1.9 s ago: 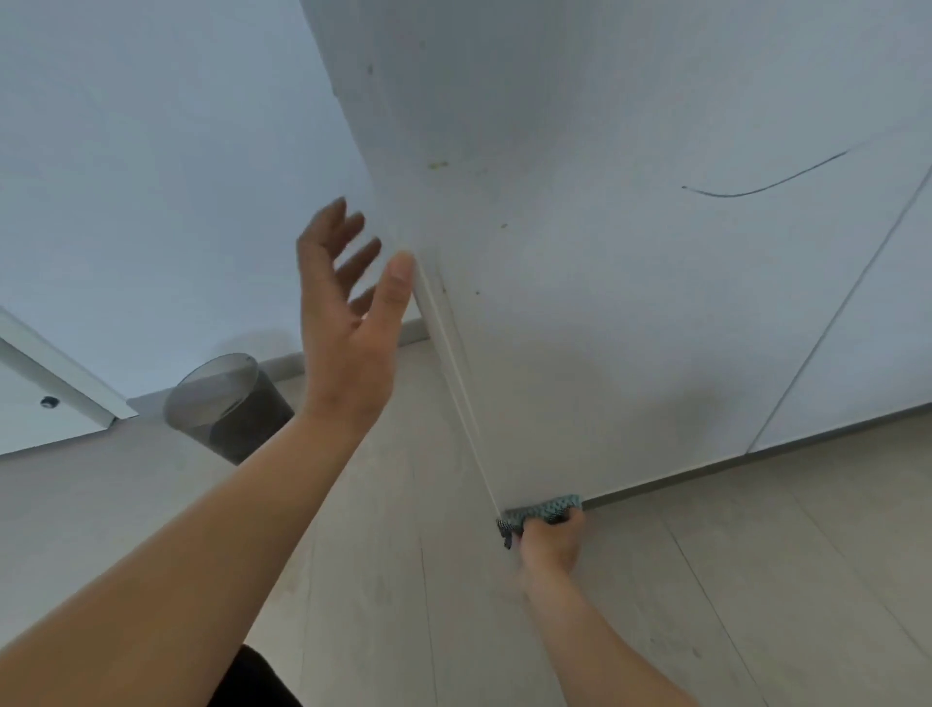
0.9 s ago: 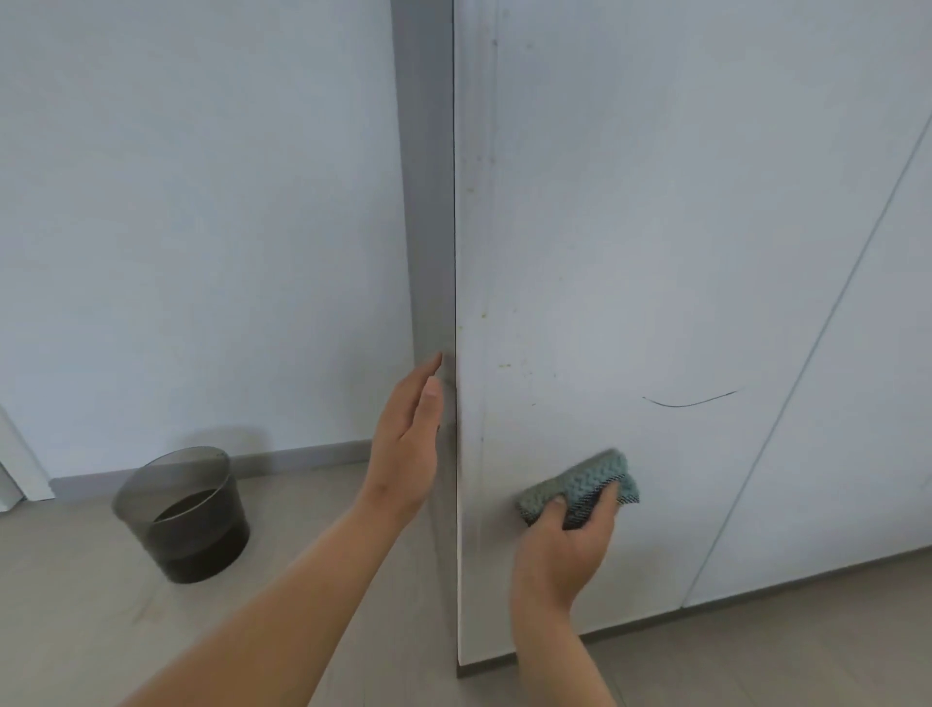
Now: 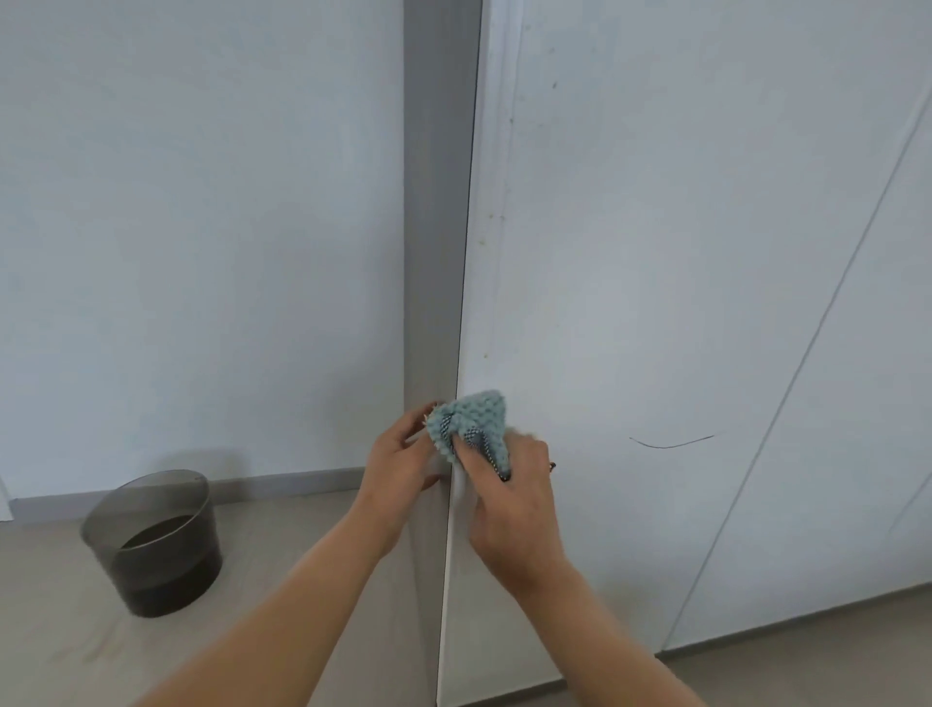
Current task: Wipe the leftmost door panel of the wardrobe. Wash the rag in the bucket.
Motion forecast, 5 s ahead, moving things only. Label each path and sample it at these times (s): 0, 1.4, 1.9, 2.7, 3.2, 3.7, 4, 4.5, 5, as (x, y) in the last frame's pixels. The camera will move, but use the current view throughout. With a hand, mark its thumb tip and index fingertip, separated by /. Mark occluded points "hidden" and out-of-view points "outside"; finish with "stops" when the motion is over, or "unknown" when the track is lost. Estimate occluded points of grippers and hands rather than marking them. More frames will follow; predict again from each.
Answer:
teal knitted rag: (470, 427) outside outside outside outside (353, 459) (269, 390) outside (66, 425)
left hand: (444, 418)/(447, 404) (452, 245)/(435, 245) (417, 5)/(430, 25) outside (428, 117)/(455, 107) (330, 397)/(356, 420) (239, 364)/(286, 389) outside (23, 433)/(37, 432)
right hand: (488, 455)/(466, 421) (672, 67)/outside (688, 1)/outside (544, 68)/outside outside (350, 477)/(330, 416) (284, 400)/(275, 365) (21, 214)/(36, 279) (88, 413)/(105, 410)

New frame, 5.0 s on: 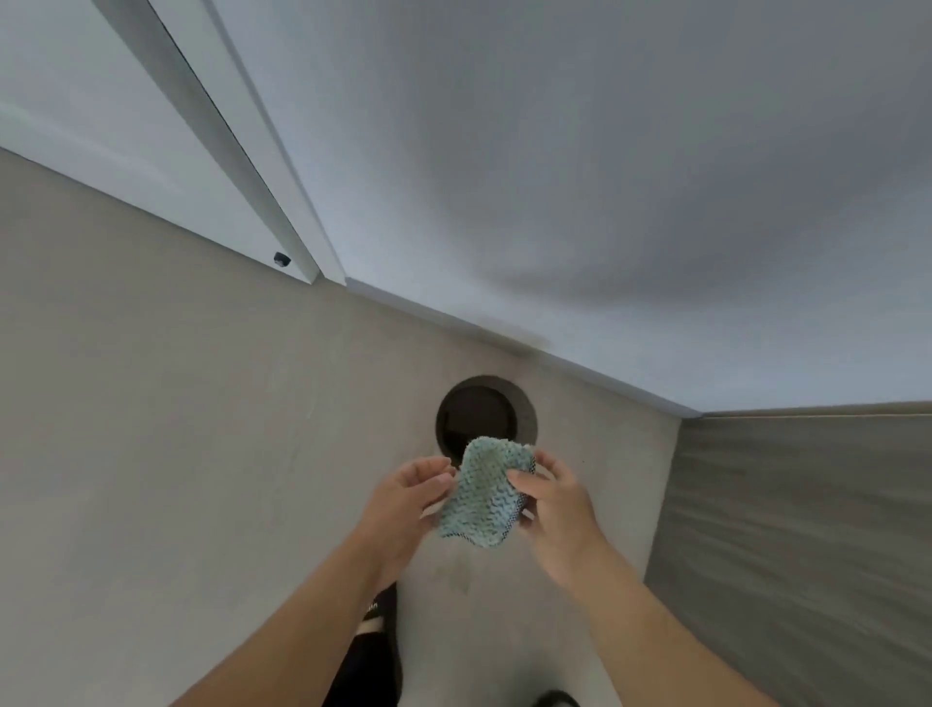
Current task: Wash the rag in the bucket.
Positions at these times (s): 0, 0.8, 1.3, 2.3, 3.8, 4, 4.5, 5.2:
teal knitted rag: (486, 491) (486, 449) (485, 432) (485, 426) (481, 437) (490, 433) stops
left hand: (448, 487)/(456, 478) (426, 454)/(432, 447) (472, 449)/(478, 450) (488, 441)/(488, 434) (490, 445)/(482, 422) (491, 437)/(497, 423) (481, 426)/(492, 420) (477, 444)/(490, 434)
right hand: (508, 485)/(516, 462) (472, 431)/(477, 421) (486, 428)/(480, 426) (485, 413)/(487, 418) (483, 452)/(476, 458) (482, 431)/(484, 401) (492, 407)/(479, 411) (478, 401)/(466, 409)

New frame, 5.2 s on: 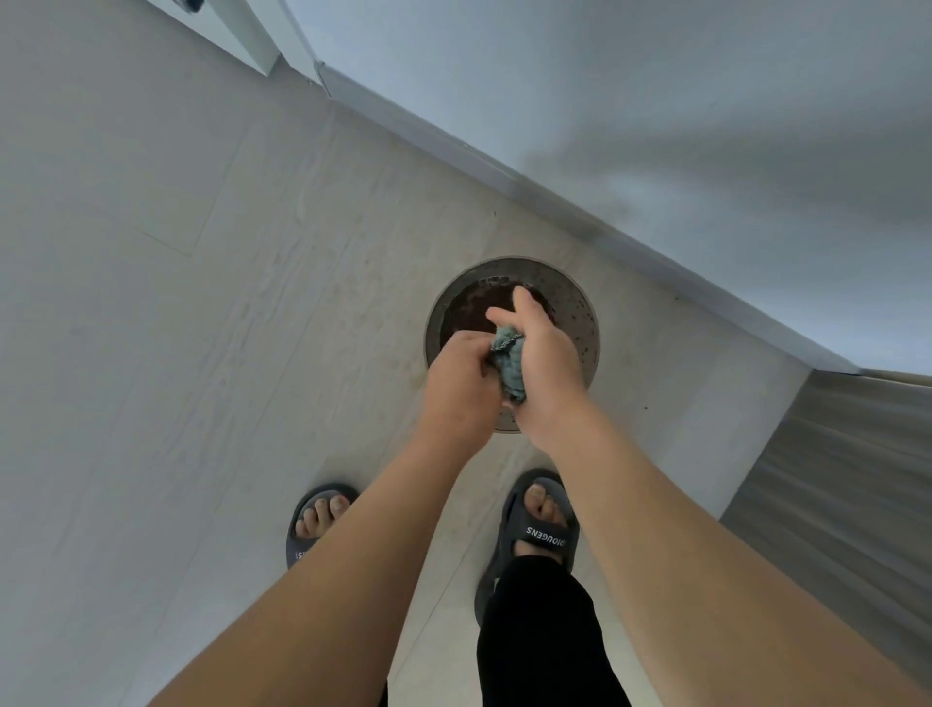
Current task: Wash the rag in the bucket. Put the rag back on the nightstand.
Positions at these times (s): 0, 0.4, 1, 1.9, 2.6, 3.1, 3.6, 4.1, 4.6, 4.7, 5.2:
teal knitted rag: (510, 363) (552, 366) (550, 361) (547, 352) (664, 390) hidden hidden hidden hidden hidden hidden
left hand: (488, 374)/(513, 359) (509, 370)/(471, 305) (431, 314)/(428, 305) (423, 321)/(440, 340) (602, 313)/(620, 357) unknown
right hand: (500, 301)/(478, 313) (544, 330)/(532, 317) (507, 298)/(496, 327) (566, 270)/(532, 291) (779, 229)/(665, 233) unknown

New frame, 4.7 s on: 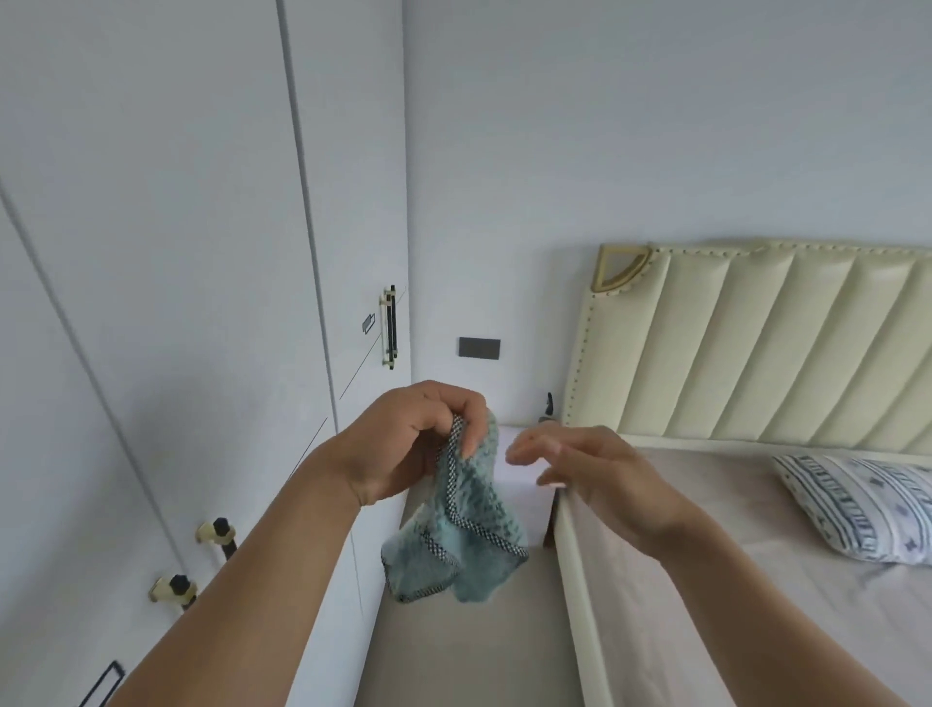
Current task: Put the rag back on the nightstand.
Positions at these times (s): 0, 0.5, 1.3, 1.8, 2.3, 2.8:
teal knitted rag: (457, 522) (545, 427) (522, 354) (510, 324) (498, 390) (480, 432)
left hand: (449, 440)/(464, 454) (486, 414)/(543, 443) (509, 344)/(496, 330) (499, 316)/(497, 311) (489, 387)/(481, 378) (471, 431)/(472, 430)
right hand: (538, 441)/(510, 455) (524, 392)/(527, 404) (539, 334)/(534, 330) (526, 299)/(516, 313) (506, 387)/(505, 382) (488, 429)/(485, 425)

